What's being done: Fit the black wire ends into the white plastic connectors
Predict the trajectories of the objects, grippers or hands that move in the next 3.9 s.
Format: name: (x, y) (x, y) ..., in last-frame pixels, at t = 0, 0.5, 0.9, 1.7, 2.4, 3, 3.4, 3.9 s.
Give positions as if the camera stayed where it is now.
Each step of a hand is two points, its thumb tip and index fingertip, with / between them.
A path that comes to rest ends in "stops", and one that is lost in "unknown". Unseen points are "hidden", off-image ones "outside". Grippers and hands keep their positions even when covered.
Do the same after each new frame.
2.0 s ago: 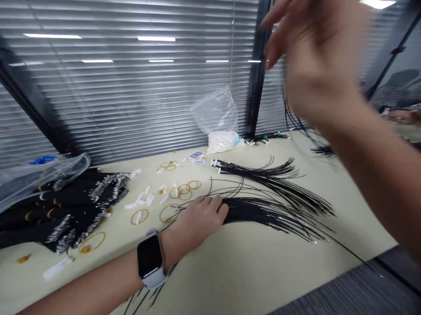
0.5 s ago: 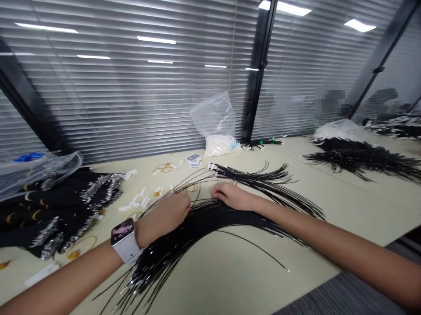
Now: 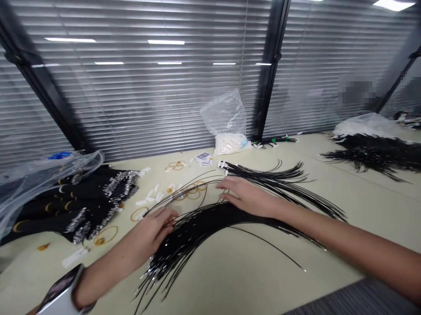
white connector with black wires: (184, 188) (193, 187) (181, 190) (185, 189) (185, 190) (184, 201) (176, 192) (179, 183)
left hand: (170, 222)/(177, 225) (176, 206)/(180, 209) (174, 193)/(177, 192) (168, 228)/(174, 224) (154, 209)/(156, 209) (156, 215)/(158, 209) (145, 208)/(146, 204) (143, 208)/(149, 212)
right hand: (221, 194)/(217, 192) (245, 189)/(243, 184) (190, 188)/(188, 190) (216, 210)/(215, 197) (166, 262)/(167, 245) (158, 241)/(161, 237) (192, 188)/(190, 190) (199, 175)/(194, 170)

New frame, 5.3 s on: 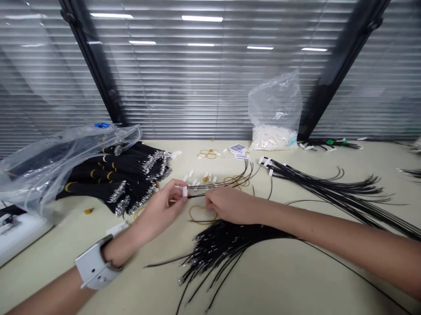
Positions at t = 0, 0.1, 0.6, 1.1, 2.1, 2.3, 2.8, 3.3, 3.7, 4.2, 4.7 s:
white connector with black wires: (220, 185) (220, 184) (227, 188) (233, 199) (232, 202) (231, 202) (233, 200) (230, 201) (230, 202) stops
yellow rubber band: (203, 214) (202, 212) (228, 176) stops
left hand: (188, 197)/(188, 189) (187, 198)/(189, 189) (197, 202)/(196, 197) (202, 211)/(199, 207) (202, 215)/(201, 209) (202, 213)/(201, 210) (203, 214)/(201, 209) (203, 213)/(201, 207) (201, 212)/(200, 206) (202, 212)/(204, 207) (203, 213)/(205, 208)
right hand: (214, 203)/(212, 208) (215, 193)/(213, 198) (216, 228)/(215, 222) (219, 220)/(216, 224) (221, 227)/(216, 233) (223, 224)/(221, 225) (229, 228)/(237, 235) (221, 207)/(225, 215) (226, 209)/(227, 214) (226, 212)/(227, 217) (225, 214)/(225, 218)

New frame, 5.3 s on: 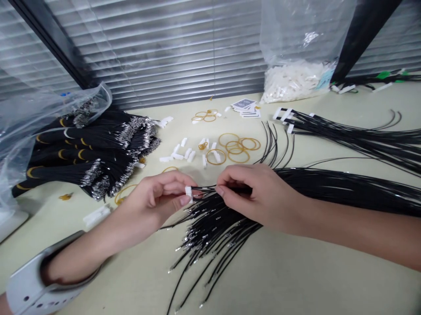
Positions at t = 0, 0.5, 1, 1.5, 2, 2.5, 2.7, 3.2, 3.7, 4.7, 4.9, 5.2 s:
white connector with black wires: (236, 178) (237, 177) (237, 175) (243, 179) (244, 180) (245, 180) (246, 180) (248, 181) (240, 175) (247, 181) (248, 180) (250, 183)
left hand: (195, 195)/(199, 191) (197, 195)/(201, 189) (195, 193)/(198, 186) (202, 203)/(204, 196) (204, 206)/(208, 197) (204, 207)/(207, 197) (206, 208)/(209, 198) (210, 215)/(210, 208) (196, 191)/(196, 183) (206, 208)/(205, 205) (204, 208)/(204, 204) (209, 215)/(211, 216)
right hand: (221, 189)/(224, 196) (219, 192)/(222, 194) (223, 184)/(222, 188) (223, 196)/(219, 199) (223, 197)/(220, 199) (220, 198)/(225, 207) (222, 202)/(226, 208) (222, 208)/(217, 211) (216, 227)/(217, 229) (222, 198)/(211, 197) (219, 202)/(202, 187) (220, 206)/(200, 194)

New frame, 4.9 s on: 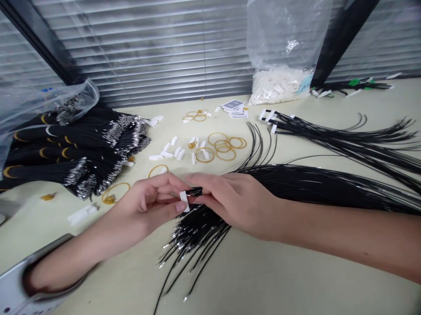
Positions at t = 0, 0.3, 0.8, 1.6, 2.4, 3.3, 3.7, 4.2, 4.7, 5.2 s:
white connector with black wires: (230, 176) (232, 178) (224, 174) (218, 166) (213, 168) (218, 171) stops
left hand: (189, 202)/(190, 199) (194, 209)/(196, 210) (185, 194)/(188, 190) (178, 183)/(177, 180) (175, 187)/(175, 179) (184, 194)/(181, 190) (187, 194)/(184, 193) stops
right hand: (204, 197)/(186, 182) (203, 200)/(183, 189) (197, 232)/(205, 223) (201, 194)/(205, 200) (213, 191)/(212, 195) (212, 194)/(208, 198) (201, 196)/(204, 196) (203, 196)/(206, 200) stops

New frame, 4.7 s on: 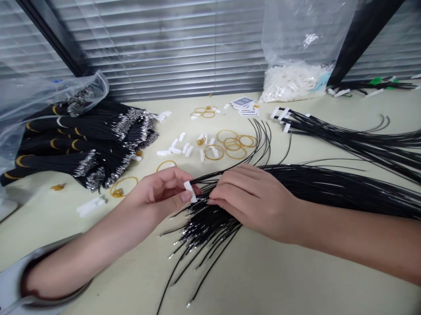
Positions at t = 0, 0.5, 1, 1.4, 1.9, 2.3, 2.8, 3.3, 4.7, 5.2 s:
left hand: (199, 191)/(196, 189) (200, 193)/(196, 192) (201, 193)/(198, 192) (202, 198)/(199, 192) (201, 196)/(198, 188) (199, 197)/(196, 191) (200, 199)/(195, 188) (203, 201)/(199, 190) (200, 198)/(198, 192) (200, 201)/(198, 192)
right hand: (215, 197)/(218, 200) (213, 197)/(216, 198) (217, 196)/(216, 200) (216, 198)/(219, 205) (216, 196)/(213, 199) (221, 193)/(214, 198) (222, 194)/(218, 203) (217, 199)/(216, 206) (215, 202)/(212, 202) (217, 205)/(211, 210)

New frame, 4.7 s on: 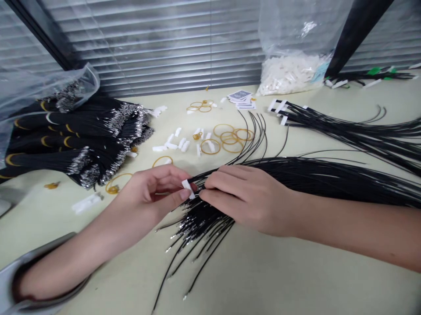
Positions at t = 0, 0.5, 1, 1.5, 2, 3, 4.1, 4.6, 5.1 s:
white connector with black wires: (229, 164) (230, 166) (232, 167) (239, 164) (236, 164) hidden hidden hidden hidden
left hand: (196, 192)/(193, 187) (196, 196)/(193, 186) (201, 198)/(197, 189) (200, 186)/(198, 177) (200, 194)/(196, 192) (188, 129)/(190, 116) unknown
right hand: (210, 196)/(208, 196) (212, 198)/(206, 204) (220, 210)/(214, 215) (222, 246)/(224, 242) (207, 274)/(220, 258) (284, 194)/(275, 152) (287, 193)/(275, 151) (324, 203)/(398, 75) unknown

